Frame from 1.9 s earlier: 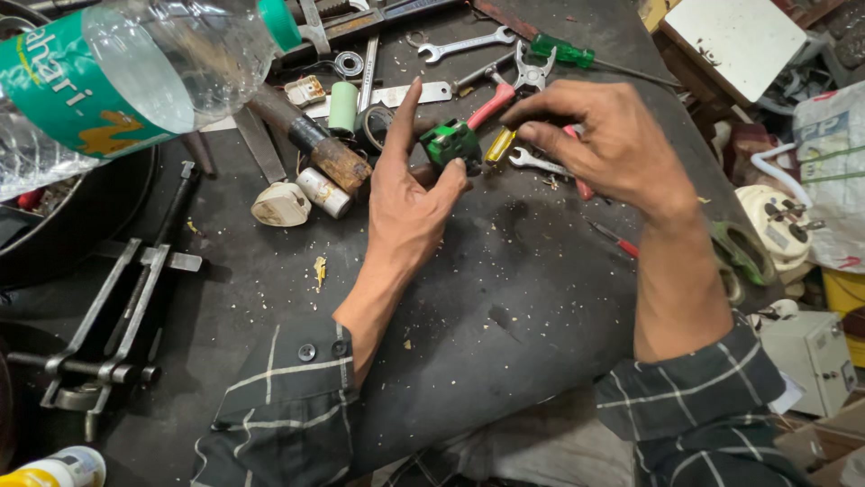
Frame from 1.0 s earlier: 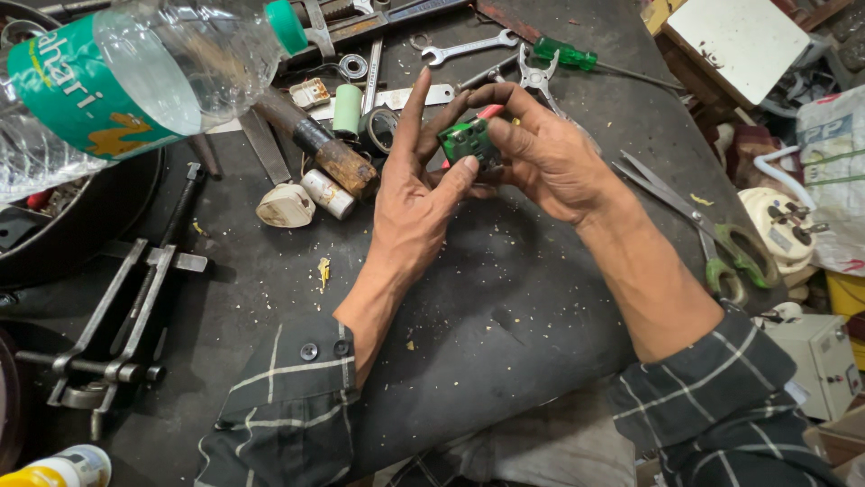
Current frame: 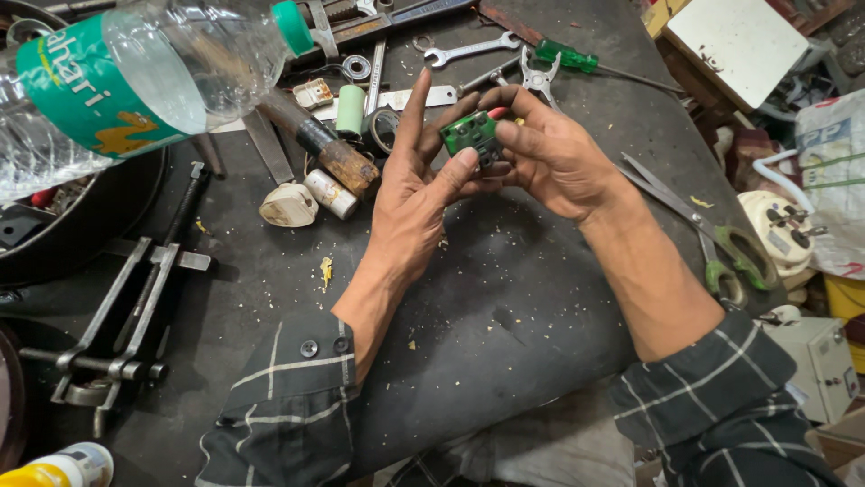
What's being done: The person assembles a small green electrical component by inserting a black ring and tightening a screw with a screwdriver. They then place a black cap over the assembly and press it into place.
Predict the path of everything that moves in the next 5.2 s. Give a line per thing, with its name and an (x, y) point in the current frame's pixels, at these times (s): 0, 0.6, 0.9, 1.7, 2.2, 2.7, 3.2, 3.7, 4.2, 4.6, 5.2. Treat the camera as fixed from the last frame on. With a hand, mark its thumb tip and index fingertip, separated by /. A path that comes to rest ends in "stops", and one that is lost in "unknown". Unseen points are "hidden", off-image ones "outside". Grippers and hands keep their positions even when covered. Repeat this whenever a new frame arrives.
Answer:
green plastic switch housing: (462, 134) (458, 134) (456, 131) (448, 143) (454, 145) (456, 150) (451, 156) (446, 181) (453, 200) stops
black plastic switch cap: (480, 141) (477, 142) (474, 141) (490, 120) (528, 90) (528, 91) (514, 184) (498, 195) stops
left hand: (470, 156)/(424, 72) (466, 150)/(419, 70) (462, 145)/(411, 64) (430, 138)/(414, 86) (427, 152)/(422, 78) (430, 159)/(431, 80) (429, 155)/(418, 92) (430, 188)/(409, 129) (428, 212)/(422, 165) (415, 227)/(419, 181) (416, 216)/(437, 181)
right hand: (504, 126)/(484, 101) (500, 143)/(489, 105) (499, 136)/(488, 104) (492, 142)/(506, 92) (543, 102)/(547, 57) (541, 108)/(544, 65) (520, 203)/(490, 162) (462, 213)/(470, 147) (476, 217)/(465, 149) (466, 232)/(461, 132) (467, 229)/(463, 122)

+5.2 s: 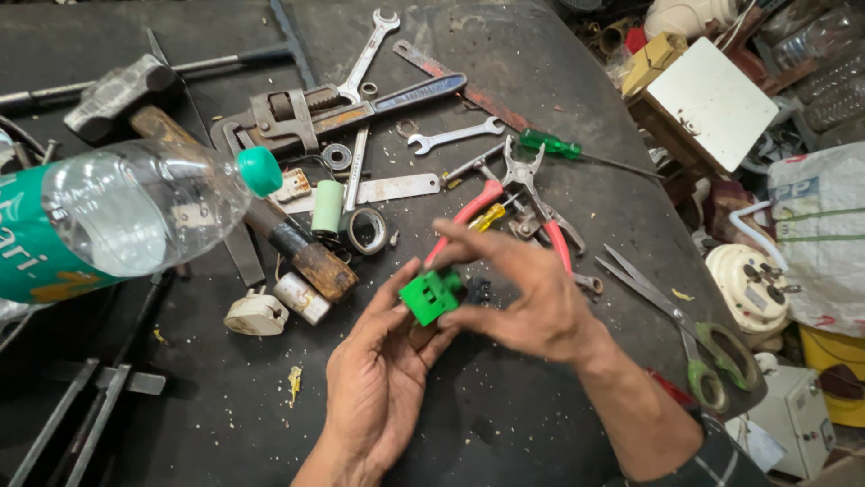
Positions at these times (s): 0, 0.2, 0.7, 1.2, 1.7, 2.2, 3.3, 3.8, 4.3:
green plastic switch housing: (430, 295) (530, 219) (701, 136) (500, 244) (438, 321) (423, 361) (407, 370) (402, 366) (400, 368)
left hand: (395, 306)/(419, 262) (416, 310)/(432, 262) outside outside outside (429, 392)/(373, 280) (426, 403)/(415, 336) (422, 397)/(404, 317) (424, 395)/(395, 312)
right hand: (448, 326)/(445, 221) (552, 243)/(560, 161) (773, 155)/(747, 109) (519, 262)/(504, 209) (457, 347)/(429, 294) (453, 379)/(425, 305) (416, 304)/(413, 283) (436, 333)/(421, 316) (424, 351)/(410, 334)

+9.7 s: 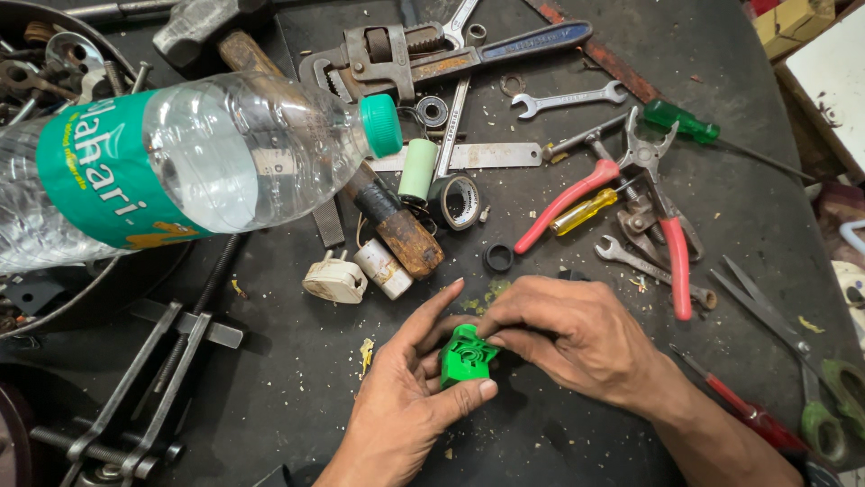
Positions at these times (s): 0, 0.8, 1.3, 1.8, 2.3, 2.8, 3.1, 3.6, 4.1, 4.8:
green plastic switch housing: (466, 356) (462, 350) (443, 330) (443, 312) (455, 309) (453, 315) (448, 306) (445, 311) (445, 317) (443, 304)
black plastic switch cap: (572, 276) (572, 276) (572, 276) (571, 277) (502, 322) (484, 331) (477, 327) (476, 329) (476, 328) (472, 305)
left hand: (492, 393)/(461, 289) (489, 381)/(460, 283) (457, 327)/(467, 284) (433, 280)/(469, 253) (435, 275)/(471, 245) (465, 311)/(472, 239) (466, 330)/(465, 238) (473, 342)/(459, 234) (481, 351)/(449, 224) (474, 328)/(437, 216)
right hand: (497, 343)/(489, 324) (550, 266)/(535, 245) (571, 247)/(570, 223) (558, 298)/(555, 233) (508, 342)/(487, 268) (491, 353)/(462, 269) (484, 355)/(457, 273) (484, 355)/(456, 278) (488, 357)/(460, 305) (631, 223)/(654, 179)

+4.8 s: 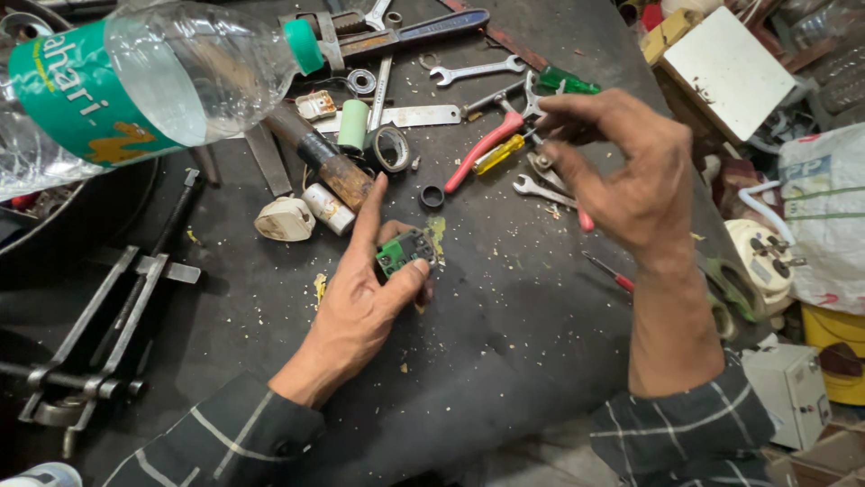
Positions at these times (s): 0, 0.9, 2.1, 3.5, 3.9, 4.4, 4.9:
green plastic switch housing: (392, 254) (395, 226) (347, 181) (362, 191) (359, 192) (363, 192) (369, 197)
black plastic switch cap: (416, 246) (416, 233) (365, 177) (376, 184) (375, 188) (383, 188) (385, 190)
red-handled screwdriver: (626, 284) (656, 305) (554, 223) (451, 269) (441, 272) (447, 275) (456, 246)
left hand: (422, 269)/(379, 179) (424, 247)/(389, 149) (379, 195)/(330, 102) (392, 206)/(361, 119) (382, 199)/(396, 141) (387, 185)/(408, 154) (394, 189)/(412, 156)
right hand: (535, 154)/(545, 113) (639, 305)/(644, 277) (580, 240)/(676, 179) (487, 248)/(609, 239) (469, 257)/(569, 235) (471, 261)/(578, 244) (485, 259)/(574, 202)

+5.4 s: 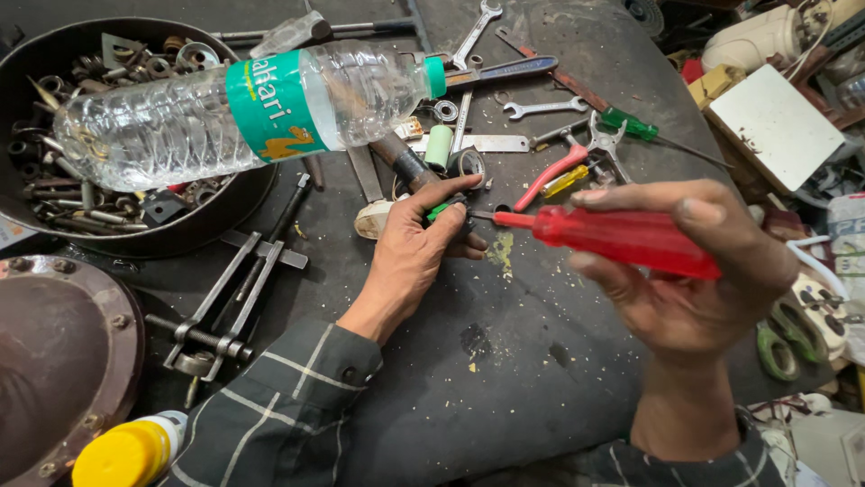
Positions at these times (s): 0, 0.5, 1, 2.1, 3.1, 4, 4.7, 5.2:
black plastic switch cap: (459, 206) (459, 223) (461, 227) (461, 226) (454, 226) stops
right hand: (575, 263)/(681, 199) (565, 277)/(663, 222) (586, 268)/(669, 213) (591, 272)/(691, 215) (580, 274)/(683, 220) (580, 271)/(676, 207) (589, 274)/(680, 215) (578, 286)/(686, 214)

